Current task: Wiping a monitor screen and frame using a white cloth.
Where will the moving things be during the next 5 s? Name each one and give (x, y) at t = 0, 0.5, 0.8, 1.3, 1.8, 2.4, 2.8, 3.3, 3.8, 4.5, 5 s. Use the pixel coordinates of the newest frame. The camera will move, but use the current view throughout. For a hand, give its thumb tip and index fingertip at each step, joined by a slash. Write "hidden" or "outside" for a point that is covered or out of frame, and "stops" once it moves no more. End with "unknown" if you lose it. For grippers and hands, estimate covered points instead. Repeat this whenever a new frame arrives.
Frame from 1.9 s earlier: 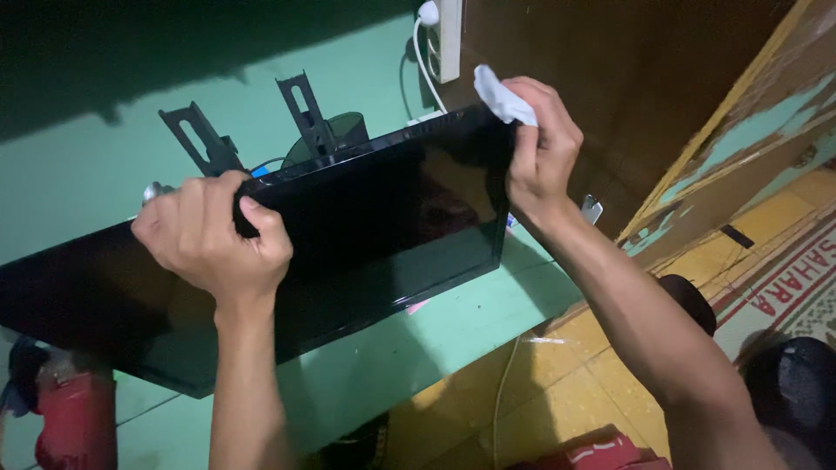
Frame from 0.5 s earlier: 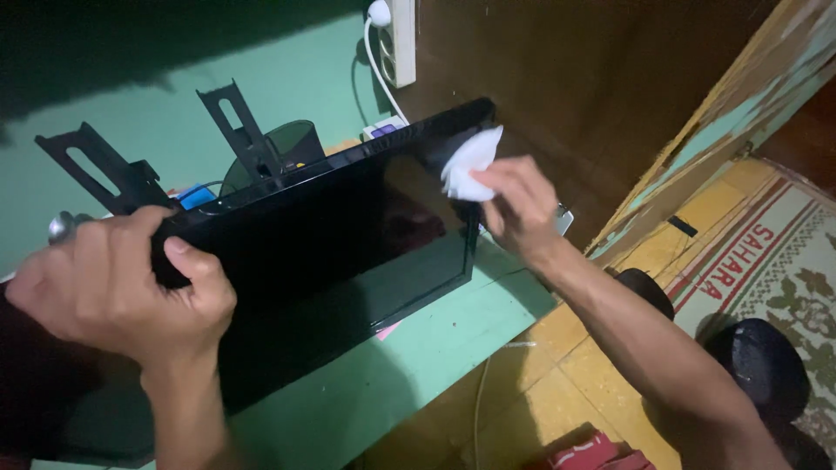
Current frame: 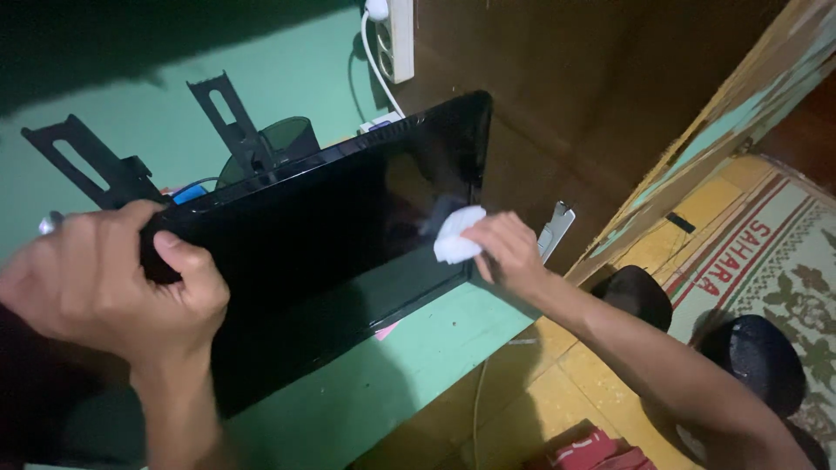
white cloth: (458, 235) (468, 163) (466, 167) (464, 212) (473, 163) (459, 246) (460, 142) (406, 269) (430, 118) (398, 137) (427, 122)
black flat-screen monitor: (274, 281) (273, 279) (274, 277) (274, 282) (272, 278) (274, 283) (271, 281) (269, 281) (250, 287) (244, 289) (237, 294)
left hand: (158, 263)/(152, 238) (159, 265)/(149, 245) (158, 267)/(149, 253) (164, 273)/(159, 257) (162, 274)/(152, 255) (168, 269)/(161, 251) (158, 273)/(154, 255) (157, 263)/(149, 248) (168, 265)/(154, 253) (175, 253)/(154, 248) (194, 230)/(167, 232)
right hand: (474, 244)/(468, 233) (479, 182)/(476, 172) (481, 180)/(475, 166) (477, 225)/(473, 213) (481, 176)/(482, 162) (480, 252)/(470, 242) (463, 157)/(460, 146) (424, 278)/(407, 267) (467, 145)/(443, 105) (395, 184)/(400, 126) (413, 173)/(430, 113)

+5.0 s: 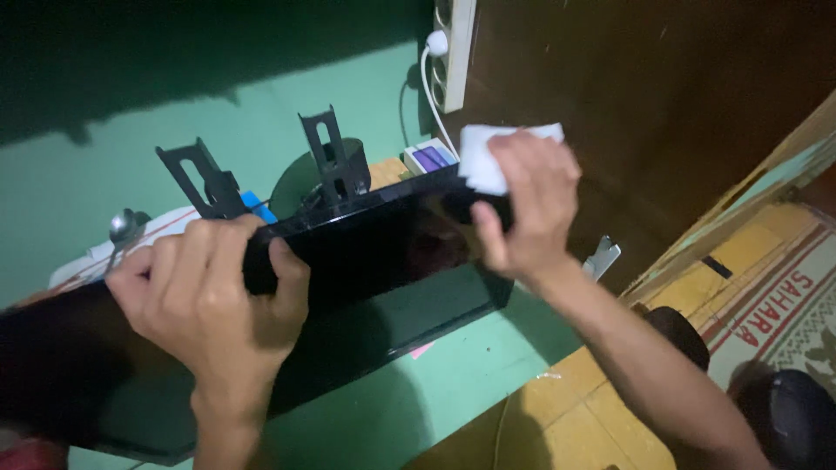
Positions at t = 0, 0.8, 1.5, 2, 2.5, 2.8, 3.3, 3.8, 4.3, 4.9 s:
white cloth: (494, 154) (516, 149) (435, 173) (519, 147) (382, 198) (426, 182) (493, 154) (373, 197) (514, 150) (405, 280)
black flat-screen monitor: (307, 300) (298, 306) (294, 304) (297, 307) (318, 296) (317, 296) (298, 303) (275, 319) (267, 327) (275, 321)
left hand: (278, 238)/(253, 238) (276, 236)/(255, 229) (271, 237)/(257, 235) (284, 235)/(259, 238) (270, 255)/(249, 249) (274, 246)/(245, 238) (274, 232)/(254, 233) (283, 238)/(261, 233) (290, 235)/(263, 228) (277, 240)/(251, 236)
right hand: (475, 200)/(498, 146) (497, 188)/(519, 139) (421, 229)/(438, 165) (519, 173)/(528, 134) (383, 237)/(390, 181) (437, 211)/(434, 166) (497, 180)/(493, 145) (395, 216)/(382, 183) (532, 166)/(516, 140) (426, 298)/(404, 288)

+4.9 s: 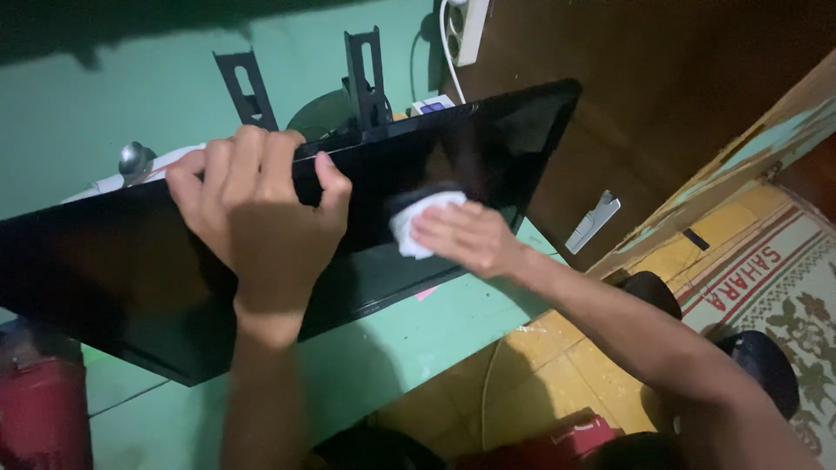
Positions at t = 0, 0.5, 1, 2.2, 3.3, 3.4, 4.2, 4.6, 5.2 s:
white cloth: (421, 223) (412, 291) (471, 101) (461, 104) (526, 89) (530, 86) (488, 169) (449, 201) (481, 176)
black flat-screen monitor: (313, 242) (318, 239) (298, 242) (301, 238) (309, 231) (311, 227) (326, 229) (330, 223) (334, 225)
left hand: (318, 164)/(292, 158) (307, 176)/(292, 159) (311, 169)/(292, 159) (206, 186)/(201, 174) (162, 197)/(158, 200) (161, 196)/(153, 203) (149, 180)/(174, 173) (156, 196)/(173, 184) (154, 174)/(163, 173)
right hand: (439, 241)/(419, 230) (436, 302)/(409, 295) (488, 131)/(473, 107) (451, 159)/(461, 103) (539, 127)/(532, 87) (544, 123)/(537, 88) (485, 183)/(479, 173) (452, 216)/(446, 205) (475, 186)/(479, 175)

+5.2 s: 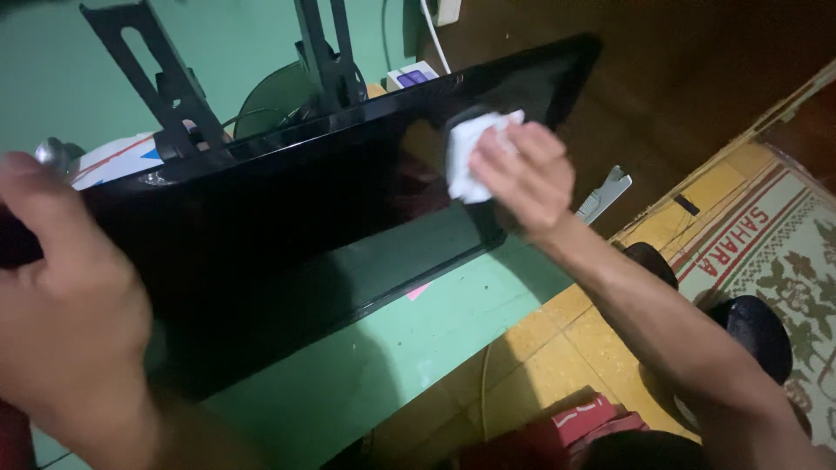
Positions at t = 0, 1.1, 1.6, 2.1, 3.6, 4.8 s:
white cloth: (475, 155) (373, 265) (442, 163) (411, 200) (470, 72) (520, 56)
left hand: (39, 186)/(60, 182) (30, 214)/(62, 202) (44, 238)/(27, 197) (47, 227)/(38, 190) (28, 203)/(62, 185) (32, 197)/(57, 218)
right hand: (468, 168)/(473, 155) (396, 273)/(376, 260) (441, 177)/(433, 168) (421, 206)/(413, 201) (420, 155)/(478, 55) (487, 118)/(532, 24)

